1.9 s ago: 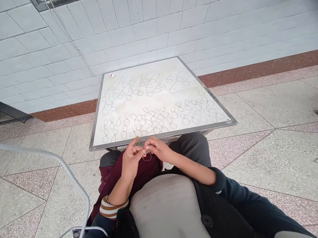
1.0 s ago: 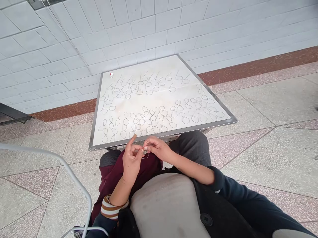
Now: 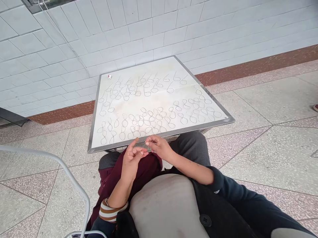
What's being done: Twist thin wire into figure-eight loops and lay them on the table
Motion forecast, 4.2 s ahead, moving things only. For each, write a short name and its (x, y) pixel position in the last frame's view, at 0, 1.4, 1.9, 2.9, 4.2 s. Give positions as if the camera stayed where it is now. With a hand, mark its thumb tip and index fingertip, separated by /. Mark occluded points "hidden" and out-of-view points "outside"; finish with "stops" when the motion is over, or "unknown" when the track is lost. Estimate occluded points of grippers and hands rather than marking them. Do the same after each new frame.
left hand: (143, 150)/(138, 139) (143, 149)/(144, 143) (145, 151)/(146, 145) (146, 151)/(146, 145) (141, 147)/(143, 144)

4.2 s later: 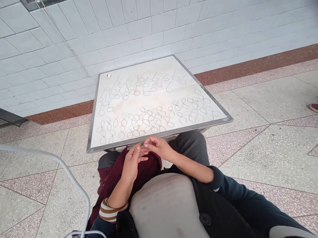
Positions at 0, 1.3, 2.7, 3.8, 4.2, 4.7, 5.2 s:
left hand: (140, 146)/(143, 143) (146, 152)/(137, 138) (144, 150)/(139, 141) (144, 150)/(139, 141) (145, 151)/(140, 142) (142, 151)/(136, 141) (140, 150)/(134, 142)

